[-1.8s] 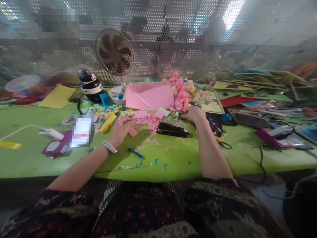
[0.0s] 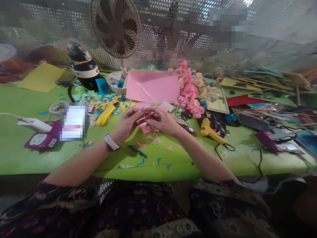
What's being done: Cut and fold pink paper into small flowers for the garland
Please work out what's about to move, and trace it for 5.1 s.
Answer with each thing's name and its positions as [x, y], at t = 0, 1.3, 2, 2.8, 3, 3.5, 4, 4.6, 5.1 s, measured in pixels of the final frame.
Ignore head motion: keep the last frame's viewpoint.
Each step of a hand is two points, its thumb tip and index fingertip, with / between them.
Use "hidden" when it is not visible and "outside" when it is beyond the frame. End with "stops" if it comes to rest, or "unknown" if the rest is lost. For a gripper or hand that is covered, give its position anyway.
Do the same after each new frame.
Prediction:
blue pen-like craft tool: [138, 151] [138, 151] [138, 151] [145, 143] [152, 134] [160, 119] [155, 116] [152, 118] [153, 120]
thin pink paper strip: [147, 114] [155, 112] [154, 111] [138, 91] [135, 89] [145, 105] [157, 100] [153, 110] [157, 104]
small pink paper square: [145, 128] [185, 122] stops
left hand: [145, 110]/[141, 113] [150, 121]/[150, 119] [147, 113]/[144, 112] [133, 101]/[133, 100] [132, 100]/[131, 99] [146, 111]/[146, 111] [148, 115]/[147, 112] stops
right hand: [146, 122]/[142, 111] [154, 114]/[155, 111] [174, 101]/[173, 101] [147, 146]/[145, 144] [155, 134]/[154, 135] [154, 118]/[161, 123] [153, 115]/[163, 124] [150, 118]/[158, 127] [148, 118]/[154, 130]

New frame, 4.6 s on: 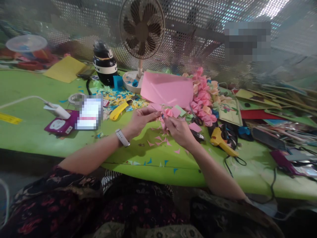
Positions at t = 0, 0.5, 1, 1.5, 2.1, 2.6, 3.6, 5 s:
thin pink paper strip: [167, 111] [173, 106] [175, 106] [170, 109] [166, 106] [171, 106] [166, 111] [163, 112]
right hand: [163, 118]/[169, 129] [162, 118]/[165, 131] [162, 118]/[164, 132] [161, 119]/[162, 131] [157, 121]/[160, 125] [161, 119]/[159, 120] [164, 118]/[161, 124] [159, 122]/[161, 123]

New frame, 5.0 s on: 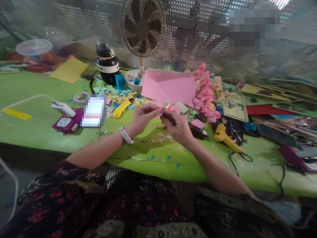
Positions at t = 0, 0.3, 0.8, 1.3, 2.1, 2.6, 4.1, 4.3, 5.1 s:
blue pen-like craft tool: [168, 117] [166, 118] [186, 109] [173, 121] [186, 114] [185, 116] hidden hidden [169, 119]
thin pink paper strip: [165, 108] [161, 110] [187, 97] [166, 113] [171, 111] [169, 111] [166, 112] [165, 112] [162, 109]
left hand: [164, 110]/[162, 111] [160, 104]/[156, 107] [158, 106]/[154, 109] [161, 117]/[153, 119] [166, 117]/[167, 114] [169, 118]/[168, 116] [165, 113]/[163, 114] [165, 113]/[162, 115] [163, 107]/[155, 114]
right hand: [161, 118]/[163, 119] [160, 120]/[162, 122] [177, 111]/[179, 111] [161, 126]/[163, 127] [174, 108]/[170, 110] [173, 109]/[168, 109] [167, 114]/[171, 123] [167, 114]/[170, 124] [163, 117]/[161, 112]

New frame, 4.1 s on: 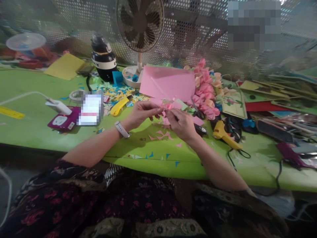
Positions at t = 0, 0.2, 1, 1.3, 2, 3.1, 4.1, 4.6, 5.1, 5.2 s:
blue pen-like craft tool: hidden hidden [168, 117] [168, 111] [168, 113] [169, 112] [166, 111] [164, 112] [176, 111] [179, 111]
thin pink paper strip: [165, 109] [164, 109] [161, 106] [162, 105] [161, 105] [161, 105] [161, 107] [157, 105] [165, 106] [167, 106]
left hand: [164, 110]/[162, 112] [164, 110]/[161, 113] [162, 104]/[154, 112] [162, 106]/[159, 109] [160, 104]/[158, 106] [160, 105]/[157, 107] [159, 104]/[156, 107] [155, 97]/[153, 101] [161, 105]/[158, 107] [164, 110]/[160, 111]
right hand: [166, 111]/[169, 121] [165, 112]/[169, 121] [162, 115]/[160, 109] [166, 111]/[161, 108] [163, 113]/[159, 110] [164, 112]/[161, 110] [163, 113]/[159, 110] [164, 113]/[163, 118] unknown

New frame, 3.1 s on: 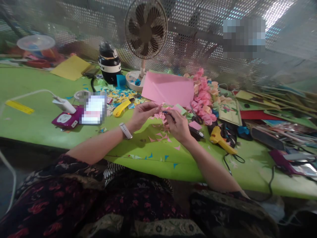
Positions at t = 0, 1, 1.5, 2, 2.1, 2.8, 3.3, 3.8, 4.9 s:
blue pen-like craft tool: [169, 115] [167, 114] [165, 115] [176, 115] [179, 115] [172, 119] [171, 120] [177, 113] [173, 119]
thin pink paper strip: [162, 108] [162, 110] [159, 108] [166, 109] [168, 109] [164, 114] [164, 115] [168, 108] [165, 115]
left hand: [162, 108]/[158, 110] [161, 107]/[157, 109] [157, 101]/[154, 104] [162, 108]/[159, 110] [165, 113]/[161, 114] [163, 117]/[164, 116] [164, 117]/[165, 117] [156, 104]/[156, 105] [164, 118]/[164, 116]
right hand: [165, 115]/[161, 113] [164, 116]/[160, 113] [164, 115]/[163, 121] unknown

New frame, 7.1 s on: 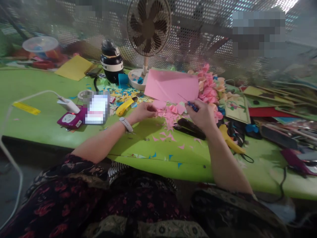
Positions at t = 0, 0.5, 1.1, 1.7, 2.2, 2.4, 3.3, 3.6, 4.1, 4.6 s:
blue pen-like craft tool: [193, 106] [200, 112] hidden hidden hidden hidden hidden hidden hidden hidden
small folded pink paper flower: [173, 109] [173, 109] [173, 109] [173, 109] [173, 109] [174, 108] [164, 108] [163, 110] [158, 114] [150, 105]
left hand: [157, 115]/[156, 113] [154, 115]/[152, 114] [153, 116]/[152, 114] [150, 115]/[152, 112] [150, 108]/[151, 108] [151, 106]/[151, 106] [163, 109]/[161, 96] [157, 119]/[164, 108] [155, 116]/[155, 115] [150, 107]/[146, 108]
right hand: [186, 106]/[185, 106] [195, 116]/[198, 117] [191, 118]/[188, 118] [189, 117]/[187, 117] [182, 111]/[180, 112] [179, 110]/[178, 111] [170, 110]/[166, 111] [166, 115]/[165, 116] [160, 117]/[163, 120] [170, 108]/[169, 108]

